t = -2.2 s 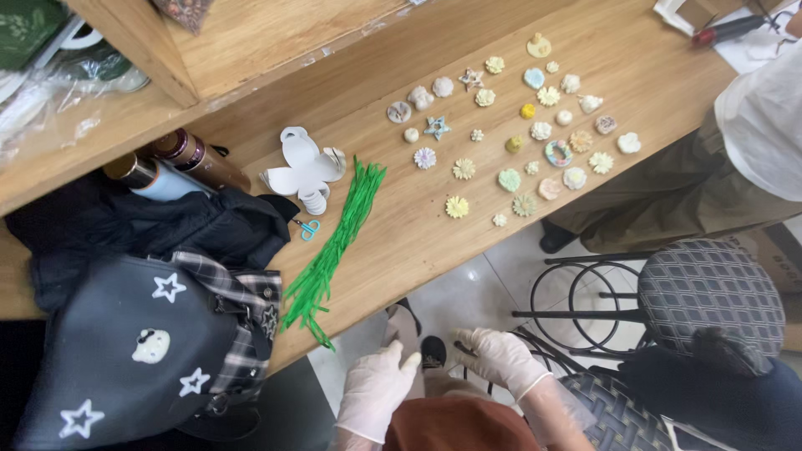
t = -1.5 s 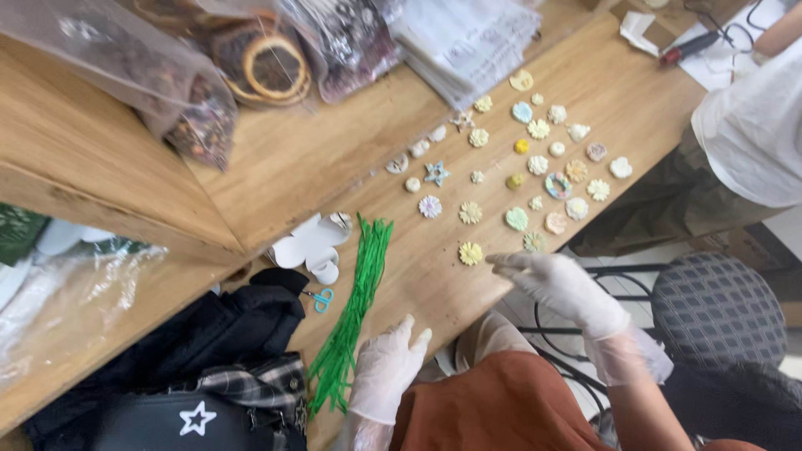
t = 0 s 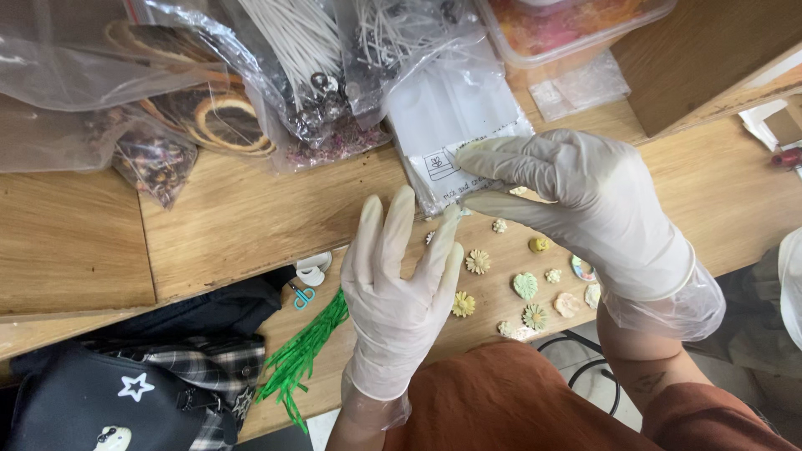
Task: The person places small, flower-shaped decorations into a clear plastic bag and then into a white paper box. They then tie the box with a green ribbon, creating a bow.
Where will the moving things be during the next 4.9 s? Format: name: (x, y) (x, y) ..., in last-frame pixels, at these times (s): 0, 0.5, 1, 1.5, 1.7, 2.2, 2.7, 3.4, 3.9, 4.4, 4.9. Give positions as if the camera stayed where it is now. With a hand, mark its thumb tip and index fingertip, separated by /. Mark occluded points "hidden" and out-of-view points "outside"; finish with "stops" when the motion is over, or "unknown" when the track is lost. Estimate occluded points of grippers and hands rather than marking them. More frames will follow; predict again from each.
clear printed plastic bag: (456, 125) (453, 115) (665, 193) (440, 301) (423, 319) (391, 404) (384, 381) (359, 416) (384, 363) (390, 359) (409, 358)
left hand: (452, 245)/(455, 212) (459, 228)/(455, 199) (474, 255)/(449, 217) (419, 313)/(430, 284) (413, 329)/(424, 309) (391, 400)/(399, 379) (364, 386)/(372, 374) (346, 403)/(355, 400) (339, 362)/(305, 337) (385, 381)/(368, 348) (404, 383)/(392, 335)
right hand: (475, 208)/(471, 155) (478, 170)/(490, 162) (601, 231)/(620, 241) (501, 321)/(501, 319) (448, 339)/(450, 333) (405, 392)/(390, 364) (428, 363)/(432, 356) (391, 420)/(385, 397) (407, 382)/(418, 379) (401, 385)/(414, 377) (404, 390)/(407, 374)

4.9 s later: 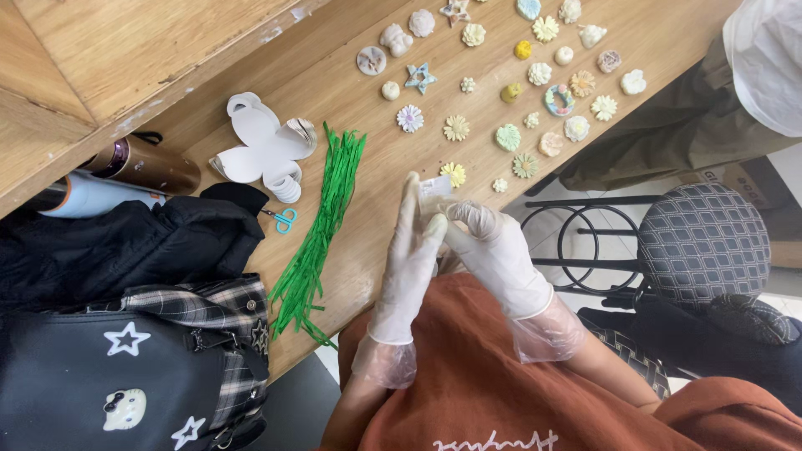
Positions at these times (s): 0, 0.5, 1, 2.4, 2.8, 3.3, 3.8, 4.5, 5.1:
clear printed plastic bag: (434, 203) (438, 198) (397, 184) (384, 210) (391, 218) (391, 221) (421, 186) (442, 186) (465, 179)
left hand: (436, 226)/(409, 184) (436, 228)/(390, 184) (398, 229)/(383, 203) (382, 224)/(344, 181) (383, 226)/(353, 175) (395, 223)/(360, 176) (437, 218)/(376, 177) (421, 160)/(428, 159) (441, 163)/(445, 165)
right hand: (439, 229)/(438, 213) (438, 227)/(436, 220) (403, 236)/(403, 225) (405, 223)/(397, 196) (407, 217)/(413, 205) (408, 219)/(409, 204) (440, 184)/(444, 181) (460, 174)/(458, 166) (521, 125)/(516, 105)

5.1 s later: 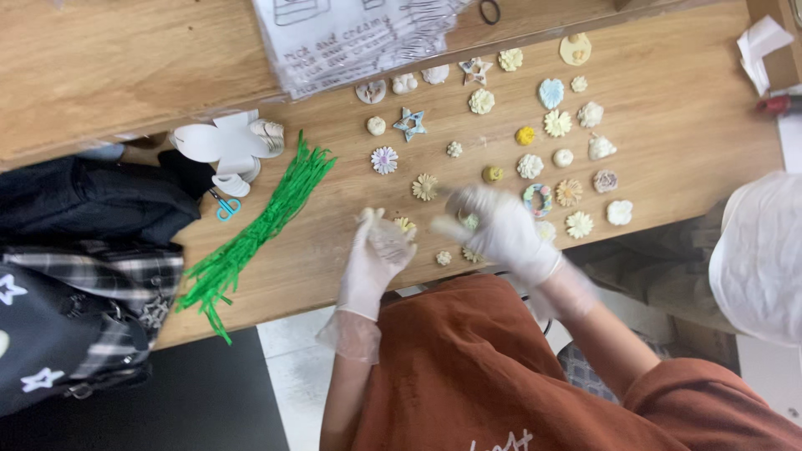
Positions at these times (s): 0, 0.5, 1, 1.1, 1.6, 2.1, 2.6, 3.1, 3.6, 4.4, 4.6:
clear printed plastic bag: (388, 238) (335, 306) (326, 315) (329, 315) (334, 310) (316, 249) (340, 209) (316, 204) (310, 207) (335, 225) (341, 227)
cream speckled star decoration: (475, 70) (475, 70) (475, 70) (475, 70) (464, 58) (451, 115) (350, 282) (258, 263) (205, 280) (290, 307) (302, 308)
left hand: (366, 216)/(380, 212) (311, 289)/(341, 262) (303, 303)/(323, 267) (304, 303)/(332, 268) (305, 296)/(336, 263) (271, 248)/(298, 220) (292, 191)/(313, 170) (271, 176)/(307, 151) (264, 177)/(306, 152) (302, 195)/(340, 171) (308, 199)/(347, 174)
right hand: (440, 227)/(448, 202) (476, 66)/(485, 40) (465, 75)/(463, 51) (463, 71)/(464, 50) (457, 69)/(467, 49) (443, 90)/(448, 90) (387, 254)/(364, 248) (340, 250)/(338, 225) (328, 257)/(330, 233) (362, 270)/(357, 252) (367, 272)/(361, 253)

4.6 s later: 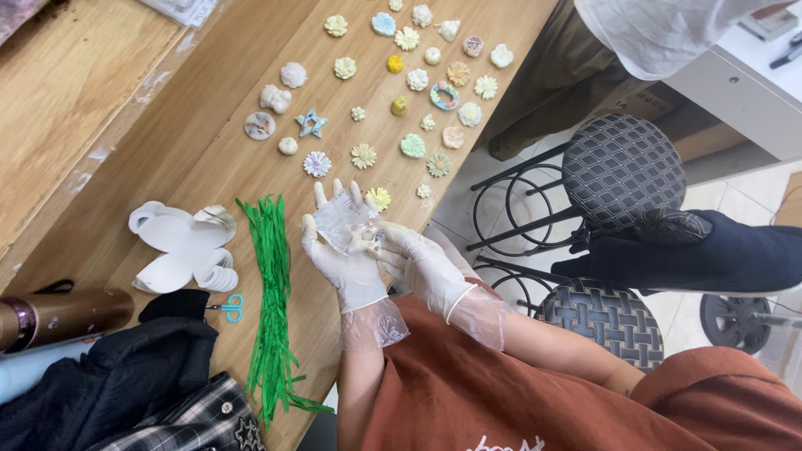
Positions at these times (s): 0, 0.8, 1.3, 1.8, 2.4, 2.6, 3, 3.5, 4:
clear printed plastic bag: (345, 222) (345, 219) (348, 221) (356, 232) (366, 211) (362, 197) (381, 207) (366, 215) (365, 232)
cream speckled star decoration: (366, 238) (358, 232) (357, 229) (357, 238) (364, 214) (354, 201) (368, 213) hidden hidden
left hand: (304, 217)/(316, 184) (300, 217)/(313, 184) (304, 217)/(318, 184) (324, 217)/(349, 195) (323, 208)/(350, 201) (317, 213)/(346, 181) (380, 232)/(364, 205) (358, 222)/(348, 202) (335, 219)/(340, 214)
right hand: (391, 231)/(375, 227) (384, 232)/(373, 222) (377, 233)/(391, 219) (374, 241)/(379, 233) (380, 193)/(383, 191) (392, 170)/(395, 169) (394, 171)/(396, 170) (379, 195)/(373, 178) (379, 200)/(366, 179)

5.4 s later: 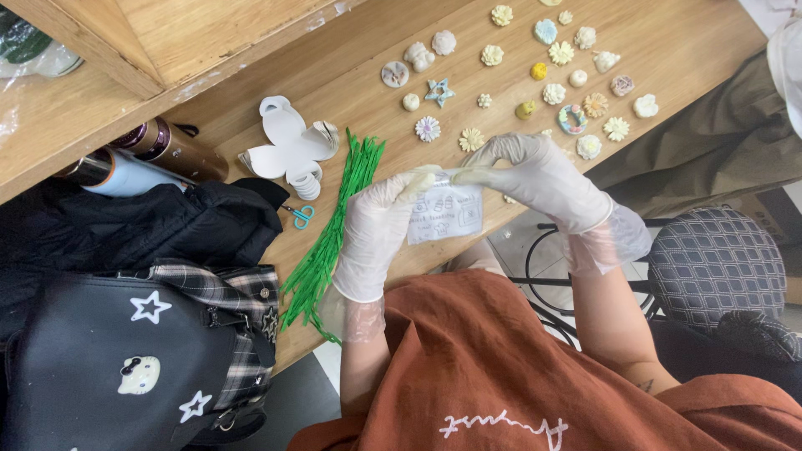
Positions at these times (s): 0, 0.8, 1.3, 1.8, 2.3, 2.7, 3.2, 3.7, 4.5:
clear printed plastic bag: (445, 207) (426, 165) (459, 190) (463, 197) (467, 194) (468, 205) (469, 205) (474, 209) (494, 205)
cream speckled star decoration: hidden (441, 159) (464, 191) (467, 195) (468, 194) (472, 204) (473, 205) (476, 206) (495, 205)
white petal-fold paper box: (292, 150) (292, 150) (292, 150) (292, 150) (292, 150) (292, 150) (289, 149) (288, 142) (279, 130)
left hand: (429, 187)/(431, 171) (408, 176)/(424, 163) (431, 189)/(441, 177) (470, 224)/(476, 193) (370, 194)/(348, 198) (324, 176)/(304, 183) (306, 171)/(285, 176) (305, 165)/(282, 169) (293, 120)/(265, 141)
right hand: (464, 181)/(469, 182) (456, 219)/(455, 175) (484, 166)/(482, 176) (485, 173)/(482, 180) (489, 175)/(483, 179) (495, 185)/(488, 189) (492, 187)/(486, 197) (496, 190)/(490, 197) (521, 187)/(511, 190)

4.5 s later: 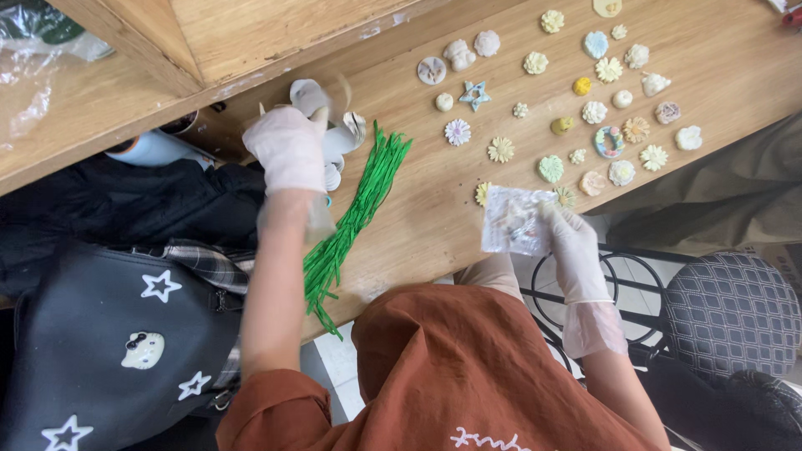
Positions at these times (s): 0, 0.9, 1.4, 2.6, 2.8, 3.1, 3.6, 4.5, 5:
clear printed plastic bag: (518, 220) (444, 190) (444, 194) (424, 208) (425, 208) (425, 205) (425, 202) hidden hidden
cream speckled star decoration: (519, 220) (450, 192) (448, 194) (425, 209) (426, 209) (427, 206) hidden hidden hidden
white petal-fold paper box: (307, 115) (445, 196) (444, 194) (425, 210) (426, 210) (429, 207) (430, 196) (428, 201) (424, 214)
left hand: (323, 107)/(292, 125) (437, 236)/(409, 225) (440, 237)/(410, 235) (396, 225)/(389, 221) (408, 220)/(393, 217) (413, 222)/(397, 216) (432, 220)/(416, 185) (431, 222)/(429, 186) (424, 221)/(422, 207)
right hand: (548, 206)/(537, 206) (458, 177)/(453, 181) (461, 177)/(473, 169) (448, 215)/(460, 210) (445, 210)/(460, 209) (444, 209)/(462, 196) (441, 218)/(446, 183) (432, 223)/(433, 204) (439, 224)/(433, 218)

